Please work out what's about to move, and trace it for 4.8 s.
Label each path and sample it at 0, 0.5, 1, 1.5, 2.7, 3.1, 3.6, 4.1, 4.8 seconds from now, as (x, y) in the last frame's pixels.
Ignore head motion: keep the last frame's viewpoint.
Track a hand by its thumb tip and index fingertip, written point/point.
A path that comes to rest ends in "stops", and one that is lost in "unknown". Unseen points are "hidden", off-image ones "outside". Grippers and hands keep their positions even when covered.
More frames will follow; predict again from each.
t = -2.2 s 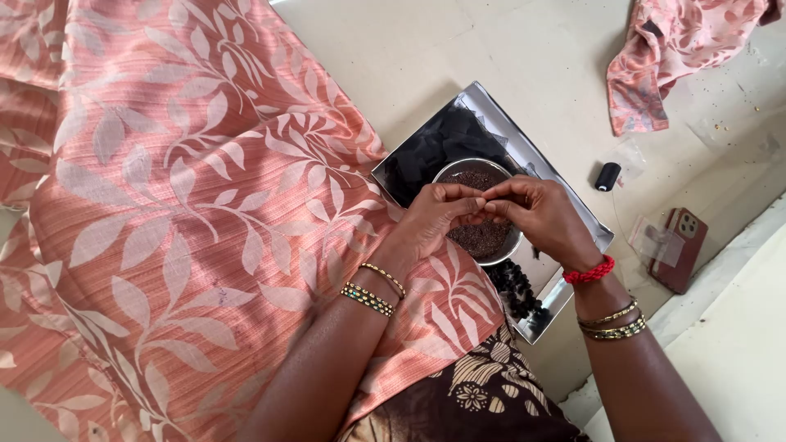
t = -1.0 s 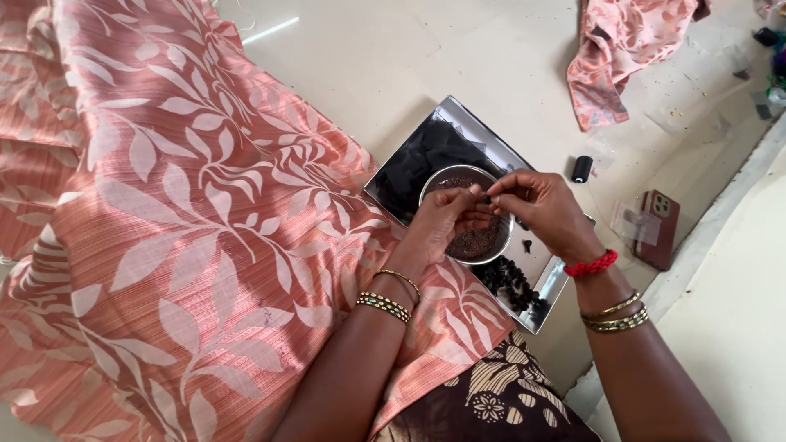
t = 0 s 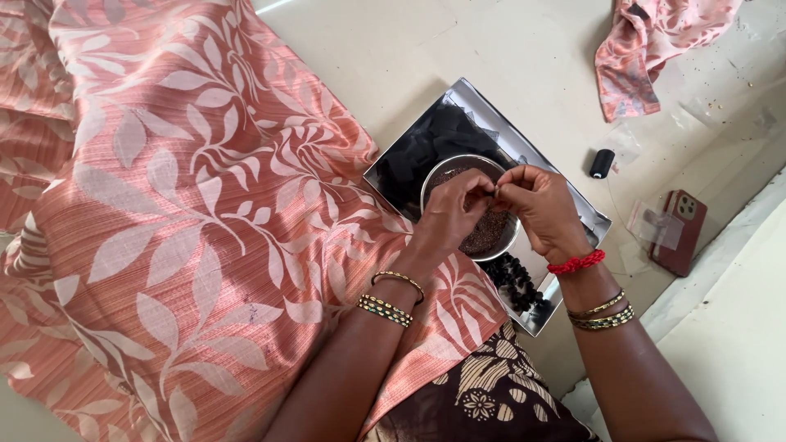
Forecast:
small black net fabric bud: (495, 192) (477, 194) (472, 199) (476, 200) (482, 207) (467, 202) stops
left hand: (487, 199)/(488, 186) (469, 189)/(478, 197) (470, 202)/(472, 199) (470, 207)/(473, 198) (468, 213)/(477, 202) (450, 188)/(460, 195) (458, 213)/(462, 195) (458, 201)/(467, 200) (457, 204)/(455, 193)
right hand: (500, 187)/(502, 183) (485, 197)/(485, 190) (475, 199)/(478, 194) (483, 197)/(485, 190) (485, 202)/(487, 199) (475, 202)/(483, 189) (470, 207)/(474, 197) (470, 204)/(476, 192) (481, 199)/(479, 188)

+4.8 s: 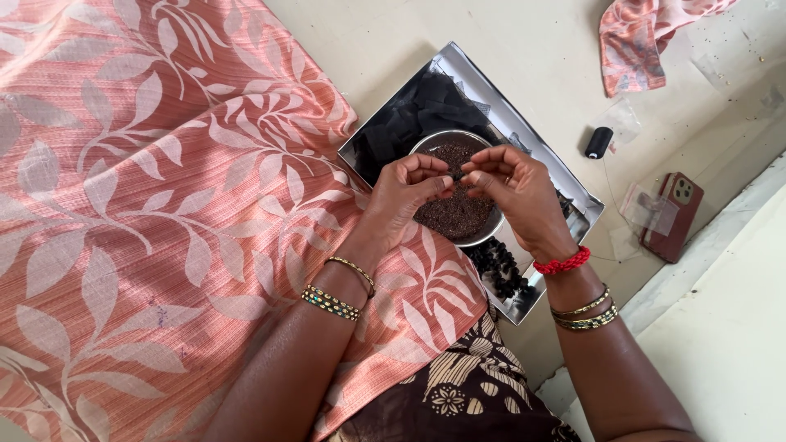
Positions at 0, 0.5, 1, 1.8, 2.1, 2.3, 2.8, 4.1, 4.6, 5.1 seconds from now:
small black net fabric bud: (457, 179) (459, 182) (467, 180) (462, 189) (489, 188) (529, 187) hidden hidden hidden hidden
black net fabric square: hidden hidden hidden hidden hidden hidden (470, 120) (425, 178) stops
left hand: (448, 180)/(446, 167) (457, 190)/(456, 180) (460, 178)/(458, 161) (460, 193)/(456, 187) (455, 197)/(451, 182) (430, 183)/(432, 179) (430, 193)/(431, 191) (421, 172)/(426, 169) (421, 174)/(430, 168) (421, 180)/(433, 174)
right hand: (474, 176)/(472, 162) (468, 186)/(465, 177) (469, 182)/(480, 164) (470, 183)/(480, 171) (494, 189)/(500, 176) (540, 187)/(541, 182) (470, 123)/(470, 122) (454, 216)/(452, 203) (457, 213)/(454, 203) (459, 175)/(444, 173)

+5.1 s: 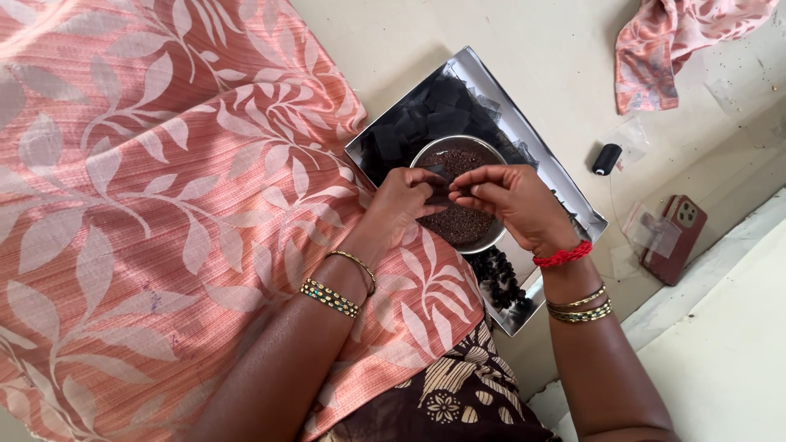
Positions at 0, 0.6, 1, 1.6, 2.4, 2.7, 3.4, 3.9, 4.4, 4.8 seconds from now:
right hand: (473, 187)/(458, 184) (469, 190)/(458, 184) (486, 191)/(474, 183) (454, 194)/(453, 188) (457, 193)/(455, 188) (463, 191)/(457, 185) (459, 191)/(457, 185) (454, 192)/(453, 186) stops

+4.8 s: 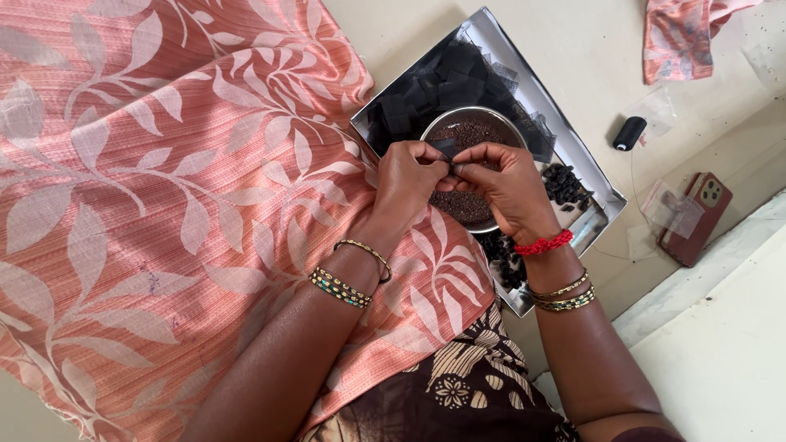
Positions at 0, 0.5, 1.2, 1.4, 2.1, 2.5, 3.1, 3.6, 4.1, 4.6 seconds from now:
black net fabric square: (447, 155) (447, 155) (446, 153) (446, 155) (451, 152) (466, 162) (460, 161) (460, 161) stops
left hand: (447, 163)/(445, 161) (448, 162)/(447, 163) (450, 160)/(449, 163) (450, 159)/(448, 162) (454, 161)/(455, 160) (459, 162)/(463, 155) (450, 159)/(451, 158) (452, 157)/(451, 158) (451, 155)/(457, 148) (452, 153)/(460, 148)
right hand: (462, 165)/(457, 160) (460, 164)/(456, 160) (455, 167)/(448, 164) (456, 170)/(446, 165) (460, 178)/(455, 162) (480, 159)/(473, 153) (466, 168)/(456, 159) (456, 174)/(451, 155) (475, 157)/(463, 142) (470, 168)/(463, 144)

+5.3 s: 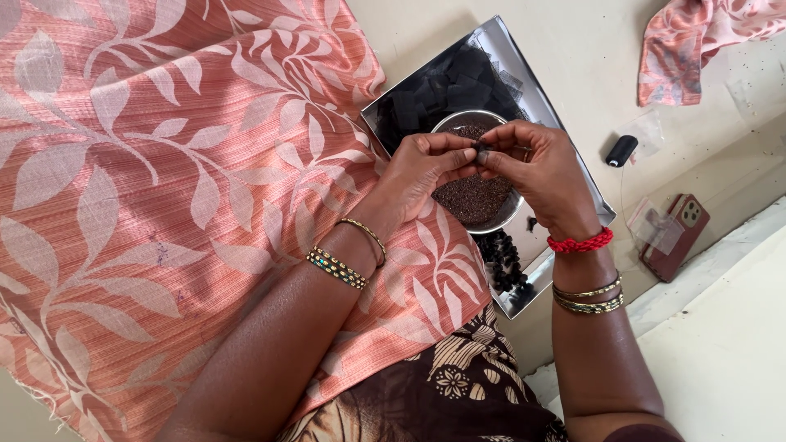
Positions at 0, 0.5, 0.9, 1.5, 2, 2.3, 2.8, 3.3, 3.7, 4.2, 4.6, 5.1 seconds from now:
left hand: (469, 152)/(475, 146) (469, 150)/(474, 146) (469, 148)/(474, 146) (473, 150)/(480, 145) (472, 154)/(472, 150) (480, 156)/(485, 147) (474, 156)/(478, 154) (479, 157)/(486, 152) (489, 163)/(493, 155) (479, 151)/(484, 160) (484, 165)/(484, 159) (473, 137)/(481, 156)
right hand: (485, 155)/(482, 141) (482, 177)/(475, 136) (474, 173)/(472, 140) (493, 150)/(486, 142) (480, 165)/(474, 153) (491, 151)/(485, 145) (486, 180)/(480, 156) (492, 162)/(490, 157) (503, 154)/(498, 148) (496, 160)/(496, 154) (493, 164)/(491, 159) (494, 160)/(502, 150)

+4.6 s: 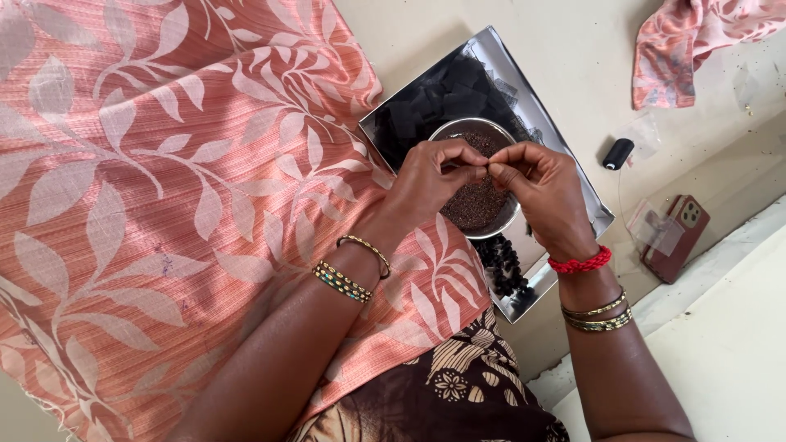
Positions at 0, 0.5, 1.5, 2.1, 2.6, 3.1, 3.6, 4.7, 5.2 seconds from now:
black net fabric square: (488, 166) (484, 162) (481, 165) (486, 177) (477, 176) (489, 182) hidden hidden hidden
black net fabric square: hidden hidden hidden hidden hidden hidden hidden (466, 144) (449, 165)
left hand: (483, 171)/(483, 165) (471, 144)/(479, 162) (475, 160)/(481, 174) (474, 186)/(481, 176) (473, 169)/(477, 178) (481, 199)/(477, 169) (465, 197)/(464, 188) (457, 152)/(438, 134) (438, 158)/(444, 154)
right hand: (492, 170)/(489, 166) (492, 166)/(499, 156) (487, 165)/(500, 156) (481, 173)/(490, 166) (484, 177)/(490, 175) (494, 184)/(498, 176) (565, 182)/(563, 182) (495, 138)/(492, 134) (467, 212)/(468, 196)

